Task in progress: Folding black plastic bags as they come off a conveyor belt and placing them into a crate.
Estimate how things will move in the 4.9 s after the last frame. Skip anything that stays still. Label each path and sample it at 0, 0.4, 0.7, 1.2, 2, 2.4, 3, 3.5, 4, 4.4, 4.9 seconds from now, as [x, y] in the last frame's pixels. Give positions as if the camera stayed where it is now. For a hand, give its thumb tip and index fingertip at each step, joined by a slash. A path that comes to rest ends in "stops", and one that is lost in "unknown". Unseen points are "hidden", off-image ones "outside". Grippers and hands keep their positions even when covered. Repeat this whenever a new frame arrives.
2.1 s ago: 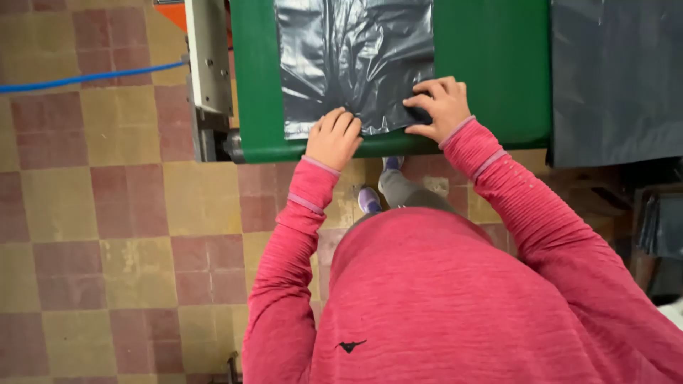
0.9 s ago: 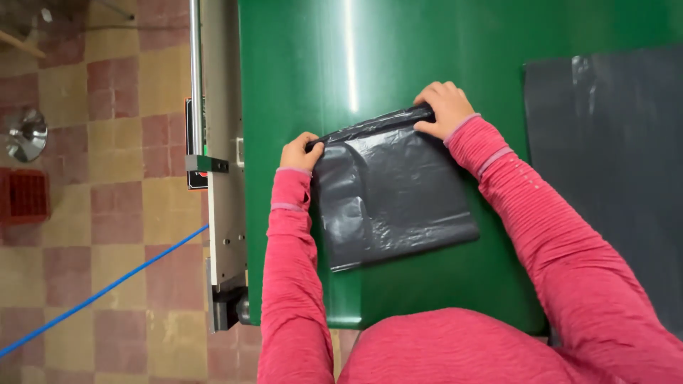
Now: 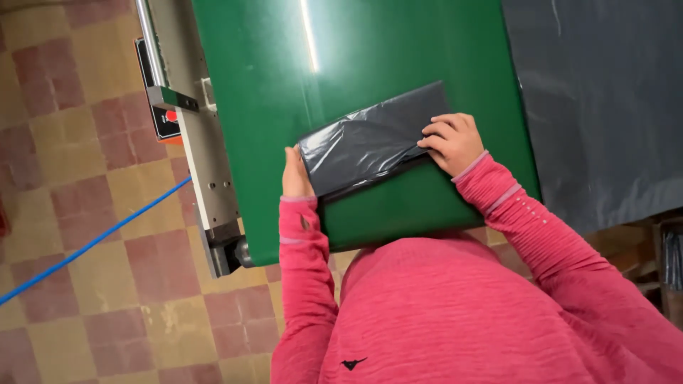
black plastic bag: [371, 141] [413, 132] [431, 112] [450, 89] [387, 72] [387, 72] [387, 72] [387, 72] [387, 72] [387, 72] [422, 159]
black plastic bag: [600, 107] [600, 107] [600, 107] [600, 107] outside outside outside outside [630, 27] [624, 44] [453, 159]
left hand: [281, 148]/[308, 135] [378, 187]/[375, 183] [395, 92]/[403, 118] [443, 93]/[416, 69] [518, 51]/[515, 45] outside outside [502, 72]/[496, 36] [535, 17]/[536, 58] [545, 46]/[530, 41] [397, 129]/[384, 122]
right hand: [430, 149]/[425, 144] [403, 195]/[384, 174] [438, 151]/[429, 145] [511, 159]/[506, 135] outside outside outside [614, 41]/[610, 29] [592, 88]/[582, 69] [590, 80]/[585, 66] [456, 149]/[466, 110]

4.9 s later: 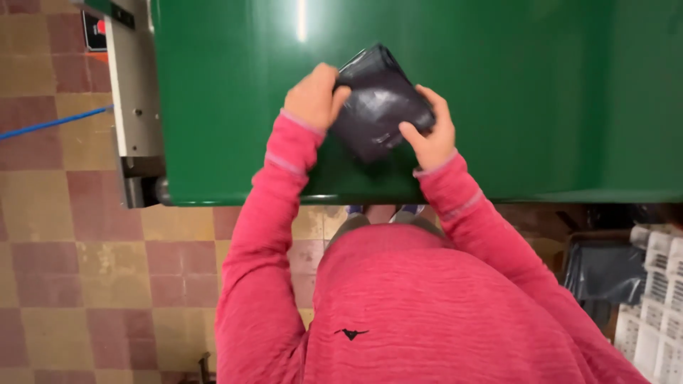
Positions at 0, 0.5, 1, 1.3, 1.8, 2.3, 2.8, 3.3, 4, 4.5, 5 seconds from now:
black plastic bag: [379, 101] [379, 108] [579, 232] [614, 269] [616, 244] [670, 263] stops
black plastic bag: hidden hidden hidden hidden hidden outside [373, 110] [379, 124] [399, 95] [398, 112] [411, 104]
left hand: [347, 89]/[335, 77] [360, 91]/[349, 74] [615, 238]/[650, 233] [595, 283]/[608, 281] [521, 244]/[527, 234] [386, 210]/[383, 186] [349, 163]/[352, 133] [359, 188]/[366, 168] [328, 203]/[335, 188] [322, 63]/[314, 56] [369, 82]/[356, 69]
right hand: [402, 128]/[421, 89] [396, 120]/[409, 85] [601, 253]/[602, 247] [626, 295]/[638, 296] [639, 260]/[665, 278] [424, 210]/[445, 182] [420, 198]/[434, 157] [423, 191]/[421, 154] [446, 200]/[441, 188] [446, 55]/[452, 46] [429, 49]/[430, 29]

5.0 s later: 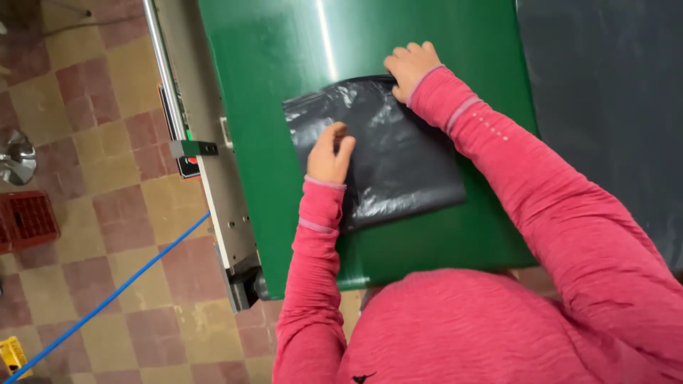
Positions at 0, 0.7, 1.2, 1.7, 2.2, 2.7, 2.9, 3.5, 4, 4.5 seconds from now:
black plastic bag: [384, 151] [400, 151] [420, 146] [432, 131] stops
black plastic bag: [608, 112] [608, 112] [608, 112] [608, 112] [578, 67] [549, 51] [558, 50] [571, 49] [588, 60] [563, 57]
left hand: [347, 135]/[335, 122] [352, 193]/[349, 176] [362, 122]/[370, 140] [467, 209]/[470, 171] [536, 210]/[548, 194] [469, 3]/[451, 4] outside [452, 50]/[470, 44] [534, 140]/[531, 130] [537, 42]/[511, 53]
right hand: [398, 88]/[394, 72] [418, 181]/[399, 163] [432, 163]/[429, 148] [534, 235]/[555, 196] [662, 186]/[655, 164] outside outside [643, 68]/[643, 60] [543, 137]/[537, 111] [576, 78]/[568, 67]

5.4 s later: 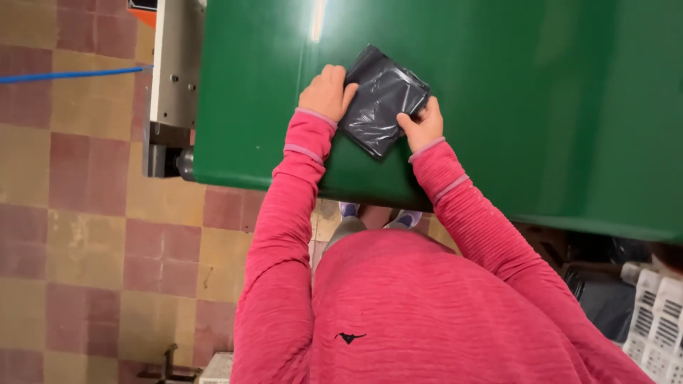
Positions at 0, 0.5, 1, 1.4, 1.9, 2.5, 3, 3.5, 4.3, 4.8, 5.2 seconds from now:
black plastic bag: [382, 100] [446, 111] [651, 312] [645, 300] [626, 296] stops
black plastic bag: hidden hidden hidden hidden hidden outside [555, 105] [521, 125] [469, 114] [480, 124] [498, 123]
left hand: [356, 86]/[340, 76] [415, 110]/[415, 94] [679, 303]/outside [631, 286]/[658, 261] [608, 273]/[629, 240] [433, 217]/[445, 191] [459, 195]/[488, 174] [449, 196]/[471, 187] [412, 66]/[396, 51] [377, 81]/[412, 82] [434, 153]/[440, 125]
right hand: [399, 115]/[411, 97] [441, 118]/[495, 65] [649, 327]/[667, 328] [620, 302]/[629, 309] [606, 299]/[635, 302] [451, 211]/[484, 181] [481, 215]/[525, 185] [613, 215]/[616, 202] [510, 50]/[521, 30] [538, 156]/[537, 149] [534, 160]/[532, 156]

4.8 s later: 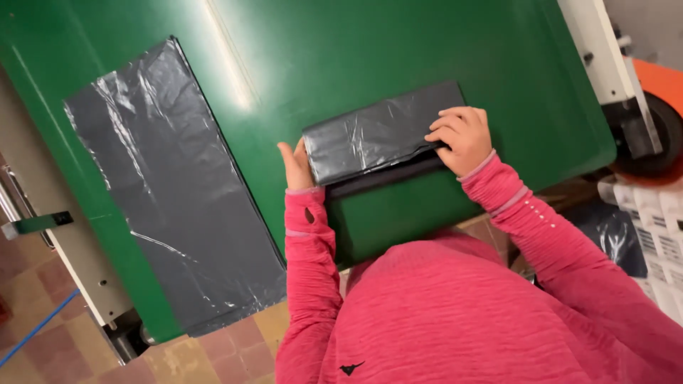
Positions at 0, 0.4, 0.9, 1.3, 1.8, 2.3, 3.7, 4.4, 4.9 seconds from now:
black plastic bag: [382, 137] [389, 129] [423, 146] [416, 141] [456, 150] stops
black plastic bag: [176, 192] [176, 192] [176, 192] [176, 192] [153, 293] [117, 291] [133, 247] [179, 253] [267, 222]
left hand: [280, 143]/[314, 126] [351, 182]/[337, 160] [406, 172]/[404, 173] [390, 141]/[371, 138] [278, 322]/[242, 277] [191, 324]/[187, 308] [101, 227]/[150, 211] [211, 286]/[208, 277] [258, 199]/[244, 192]
right hand: [438, 142]/[432, 139] [442, 145]/[437, 143] [419, 199]/[404, 190] [441, 174]/[436, 162] [298, 317]/[267, 297] [264, 290]/[248, 289] [191, 203]/[174, 199] [222, 284]/[194, 266] [309, 212]/[301, 209]

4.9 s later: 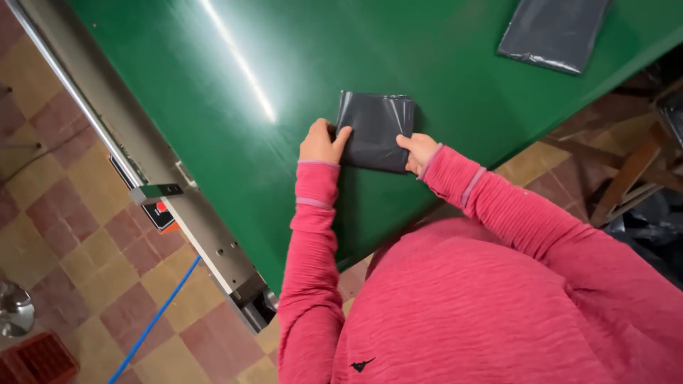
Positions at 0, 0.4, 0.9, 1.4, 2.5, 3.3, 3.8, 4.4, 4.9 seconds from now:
black plastic bag: [553, 32] [553, 32] [526, 22] hidden hidden hidden hidden hidden hidden
black plastic bag: [375, 130] [504, 74] outside [628, 10] outside hidden hidden hidden hidden
black plastic bag: hidden hidden hidden hidden hidden [255, 64] [255, 64] [255, 64] [284, 149]
left hand: [348, 128]/[330, 129] [459, 91]/[455, 82] outside outside outside [435, 192]/[421, 182] [380, 227]/[344, 205] [350, 199]/[313, 182] [321, 218]/[307, 203]
right hand: [398, 135]/[387, 137] [503, 93]/[517, 77] outside outside outside [448, 180]/[442, 142] [399, 202]/[379, 162] [365, 176]/[345, 142] [360, 171]/[354, 162]

